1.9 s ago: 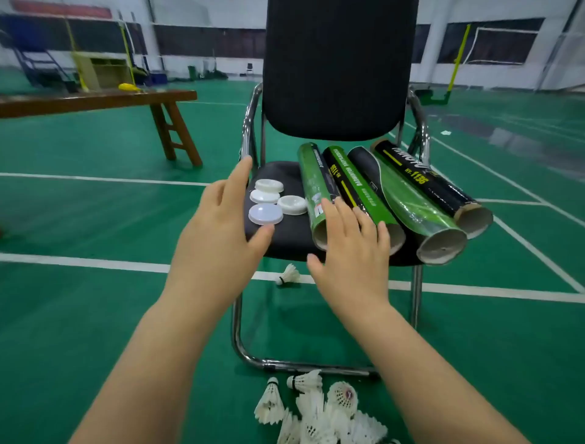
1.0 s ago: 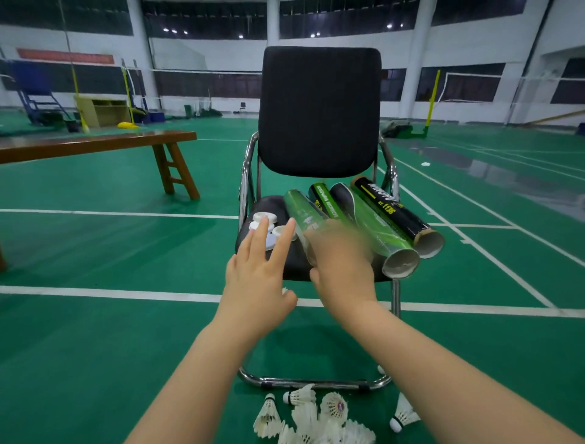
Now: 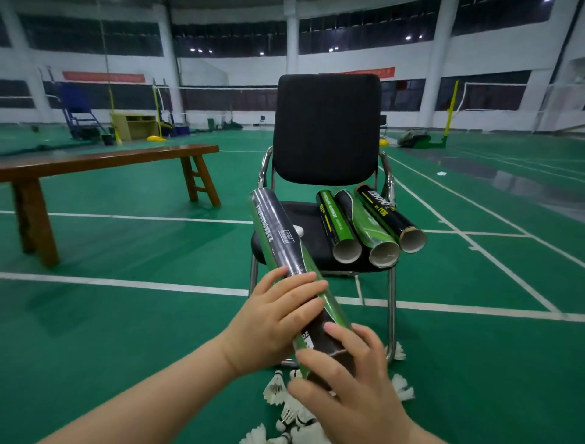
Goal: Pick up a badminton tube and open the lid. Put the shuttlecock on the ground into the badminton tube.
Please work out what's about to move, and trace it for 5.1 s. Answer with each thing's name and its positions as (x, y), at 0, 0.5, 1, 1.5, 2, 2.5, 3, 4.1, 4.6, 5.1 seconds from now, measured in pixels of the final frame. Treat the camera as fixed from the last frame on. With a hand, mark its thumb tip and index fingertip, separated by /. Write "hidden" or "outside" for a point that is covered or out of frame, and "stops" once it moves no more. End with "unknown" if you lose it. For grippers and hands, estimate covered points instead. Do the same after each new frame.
green and black shuttlecock tube: (292, 265) (244, 377) (206, 414) (199, 413) (173, 422) (156, 438) (170, 443) outside outside outside
white feather shuttlecock: hidden outside outside outside outside outside (244, 388) hidden hidden hidden
white feather shuttlecock: hidden outside outside outside outside outside outside outside (251, 435) (235, 381)
left hand: (317, 314)/(322, 293) (299, 413)/(307, 348) (254, 438)/(272, 377) (241, 431)/(253, 377) (201, 440)/(207, 391) outside/(207, 399) outside/(209, 395) outside/(189, 403) (202, 437)/(193, 390) outside/(198, 392)
right hand: (292, 368)/(294, 376) (295, 442)/(290, 438) outside/(257, 435) (245, 440)/(241, 403) (244, 429)/(247, 401) outside (259, 378)/(253, 389) (258, 407)/(256, 399) (251, 420)/(254, 424) (245, 377)/(244, 380)

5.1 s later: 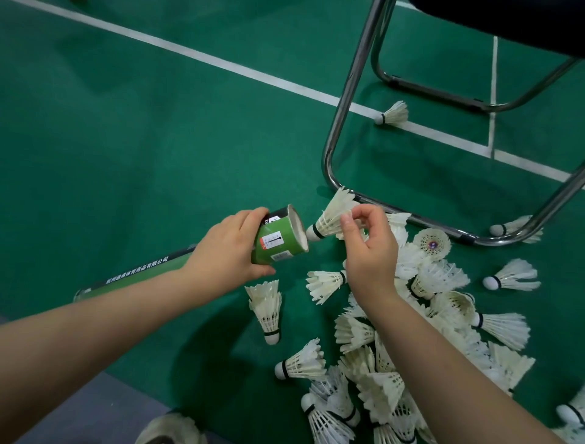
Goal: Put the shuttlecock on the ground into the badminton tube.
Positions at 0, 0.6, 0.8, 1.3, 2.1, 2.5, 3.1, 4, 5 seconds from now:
green and black shuttlecock tube: (197, 265) (203, 269) (207, 274) (243, 238) (235, 245) (234, 254) (209, 260) (129, 288) (182, 303)
white feather shuttlecock: (351, 226) (351, 226) (351, 226) (346, 222) (364, 210) (341, 216) hidden hidden hidden
white feather shuttlecock: (266, 309) (266, 309) (266, 309) (266, 309) (266, 309) (266, 309) (266, 309) (269, 284) (293, 263)
white feather shuttlecock: (361, 253) (361, 253) (361, 253) (361, 253) (361, 253) (361, 253) (361, 253) (361, 253) (345, 242)
left hand: (278, 270)/(268, 208) (283, 278)/(285, 210) (286, 297)/(298, 229) (305, 248)/(308, 183) (316, 252)/(317, 186) (312, 273)/(320, 204) (287, 282)/(298, 216) (228, 279)/(227, 220) (264, 333)/(293, 279)
right hand: (344, 212)/(345, 217) (282, 272)/(271, 261) (284, 292)/(275, 281) (342, 224)/(344, 212) (358, 210)/(372, 202) (333, 233)/(329, 225) (321, 230)/(314, 231) (268, 263)/(278, 271) (363, 228)/(357, 241)

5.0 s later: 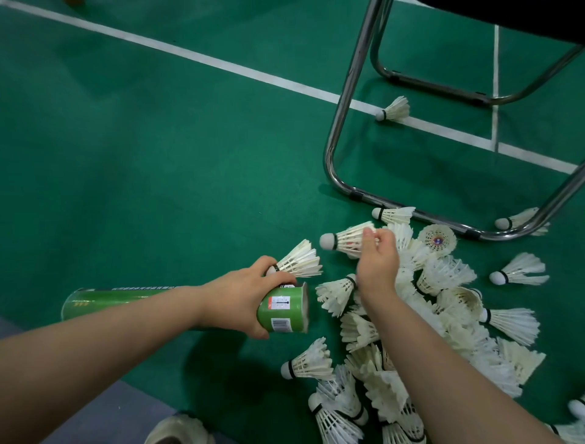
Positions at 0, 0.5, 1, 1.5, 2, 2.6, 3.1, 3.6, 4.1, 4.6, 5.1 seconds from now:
green and black shuttlecock tube: (187, 305) (202, 286) (205, 294) (216, 296) (220, 301) (225, 282) (226, 272) (235, 267) (233, 271) (240, 284) (282, 252)
white feather shuttlecock: (297, 262) (281, 212) (296, 222) (308, 224) (350, 237) (331, 236) (320, 225) stops
white feather shuttlecock: (349, 240) (314, 246) hidden hidden hidden hidden hidden hidden hidden hidden hidden
white feather shuttlecock: hidden (372, 245) (372, 245) hidden hidden hidden (364, 244) (355, 210) (348, 231) hidden hidden
left hand: (270, 333)/(298, 278) (278, 297)/(287, 224) (284, 312)/(302, 234) (292, 318)/(313, 240) (294, 326)/(325, 256) (290, 296)/(309, 227) (298, 278)/(308, 210) (306, 268)/(311, 201) (312, 278)/(317, 202) (320, 302)/(339, 231) (353, 263)/(361, 201)
right hand: (367, 225)/(361, 238) (331, 240)/(321, 252) (289, 295)/(274, 283) (342, 237)/(344, 233) (356, 228)/(359, 218) (342, 223)/(351, 217) (371, 227)/(382, 242) (376, 202)/(366, 217) (364, 226)/(347, 234) (306, 296)/(294, 282) (421, 206)/(420, 194)

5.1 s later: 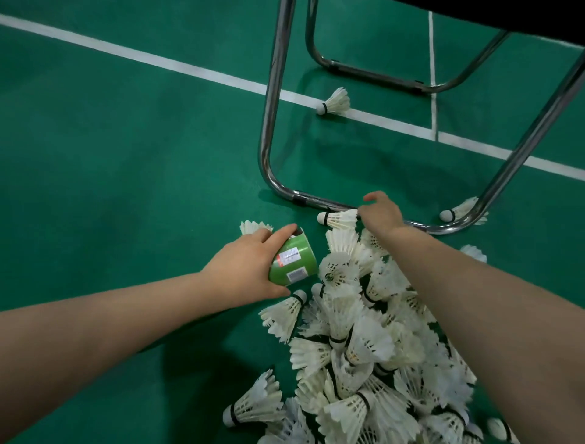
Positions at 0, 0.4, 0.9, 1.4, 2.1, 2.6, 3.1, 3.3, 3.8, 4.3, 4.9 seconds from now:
green and black shuttlecock tube: (208, 284) (227, 276) (222, 280) (198, 306) (141, 363) (238, 290) (227, 250) (220, 261) (226, 265) (237, 276) (241, 269)
white feather shuttlecock: (339, 219) (335, 218) (343, 204) (315, 240) hidden hidden hidden hidden hidden hidden hidden
white feather shuttlecock: (342, 243) (342, 243) (342, 243) (342, 243) (342, 243) (342, 243) (342, 243) (343, 241) (369, 190) (359, 201) hidden
left hand: (294, 285)/(297, 213) (307, 271)/(306, 205) (304, 273)/(304, 207) (293, 292)/(296, 205) (317, 360)/(370, 225) (365, 296)/(415, 183) (310, 232)/(313, 154) (308, 233)/(307, 160) (314, 240)/(314, 168) (332, 250)/(332, 172) (333, 258)/(342, 176)
right hand: (366, 209)/(365, 195) (360, 216)/(355, 205) (362, 193)/(354, 181) (314, 238)/(301, 216) (326, 326)/(365, 260) (350, 274)/(337, 260) (363, 198)/(355, 200) (341, 230)/(343, 227) (387, 170)/(379, 175) (359, 192)/(335, 200) (336, 206)/(325, 215)

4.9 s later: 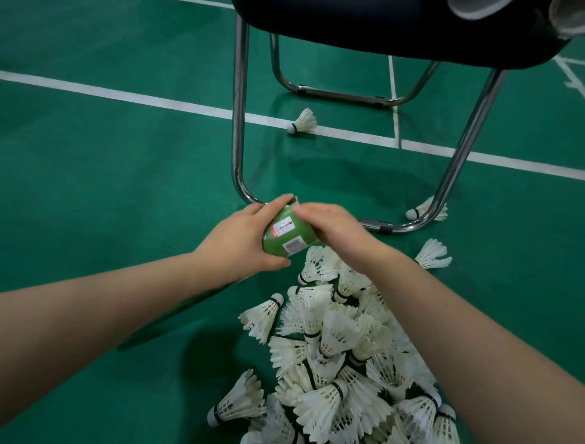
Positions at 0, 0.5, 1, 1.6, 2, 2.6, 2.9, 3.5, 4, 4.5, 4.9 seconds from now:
green and black shuttlecock tube: (208, 275) (210, 272) (241, 263) (236, 272) (229, 276) (239, 283) (257, 285) (263, 294) (241, 292) (242, 294) (246, 293)
white shuttlecock with purple inner label: (347, 244) (347, 244) (356, 243) (361, 231) (358, 241) (374, 242) stops
white feather shuttlecock: (383, 301) (383, 301) (383, 301) (383, 301) (383, 301) (387, 292) (425, 234) (363, 245) (403, 235) (399, 256) (396, 272)
white feather shuttlecock: (370, 338) (370, 338) (370, 338) (370, 338) (370, 338) (370, 338) (370, 338) (370, 338) (370, 338) (370, 338) (381, 294)
left hand: (292, 259)/(293, 186) (297, 249)/(298, 180) (320, 240)/(317, 177) (313, 252)/(310, 188) (306, 252)/(303, 190) (324, 263)/(324, 197) (341, 271)/(344, 203) (345, 290)/(353, 216) (324, 280)/(328, 209) (324, 283)/(327, 212) (329, 281)/(334, 210)
right hand: (288, 212)/(279, 221) (393, 237)/(378, 229) (371, 243)/(366, 244) (373, 233)/(365, 229) (377, 243)/(378, 238) (409, 293)/(399, 292) (442, 245)/(433, 231) (362, 243)/(360, 245) (422, 238)/(418, 238) (378, 300)/(375, 293) (391, 287)/(396, 296)

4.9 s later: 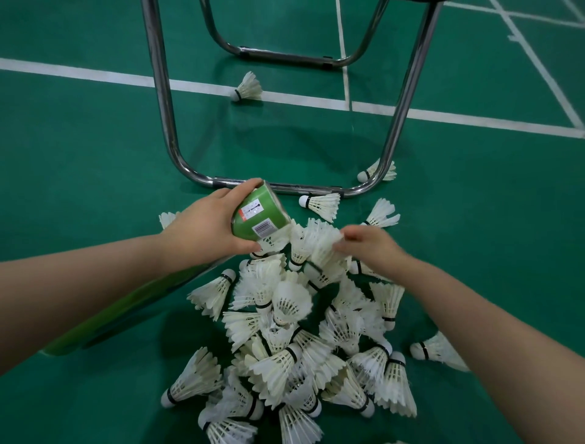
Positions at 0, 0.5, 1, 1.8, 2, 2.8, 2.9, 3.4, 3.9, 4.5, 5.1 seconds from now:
green and black shuttlecock tube: (172, 267) (169, 264) (165, 271) (221, 183) (231, 182) (253, 202) (257, 203) (256, 229) (257, 252) (267, 265) (284, 311)
white feather shuttlecock: (341, 233) (340, 252) (340, 252) (340, 252) (340, 252) (340, 252) (340, 252) (340, 252) (340, 252) hidden hidden
white feather shuttlecock: (324, 255) (314, 195) (266, 190) hidden hidden hidden hidden hidden hidden hidden hidden
white feather shuttlecock: (378, 172) (378, 172) (378, 172) (378, 172) (370, 167) (395, 159) (408, 156) (405, 156) (396, 167) hidden hidden
left hand: (264, 245)/(262, 171) (263, 236)/(259, 163) (261, 250)/(261, 173) (306, 190)/(321, 125) (312, 185)/(324, 125) (334, 199)/(338, 143) (338, 203)/(345, 146) (356, 214)/(362, 138) (366, 229)/(366, 150) (379, 257)/(396, 167) (389, 306)/(404, 227)
right hand: (332, 246)/(338, 255) (333, 179)/(329, 198) (269, 198)/(251, 216) (373, 134)/(356, 150) (393, 156)/(382, 164) (410, 154)/(401, 159) (420, 156)/(410, 159) (424, 141)/(415, 150) (397, 154)/(388, 162) (368, 207)/(357, 226) (406, 280)/(404, 259)

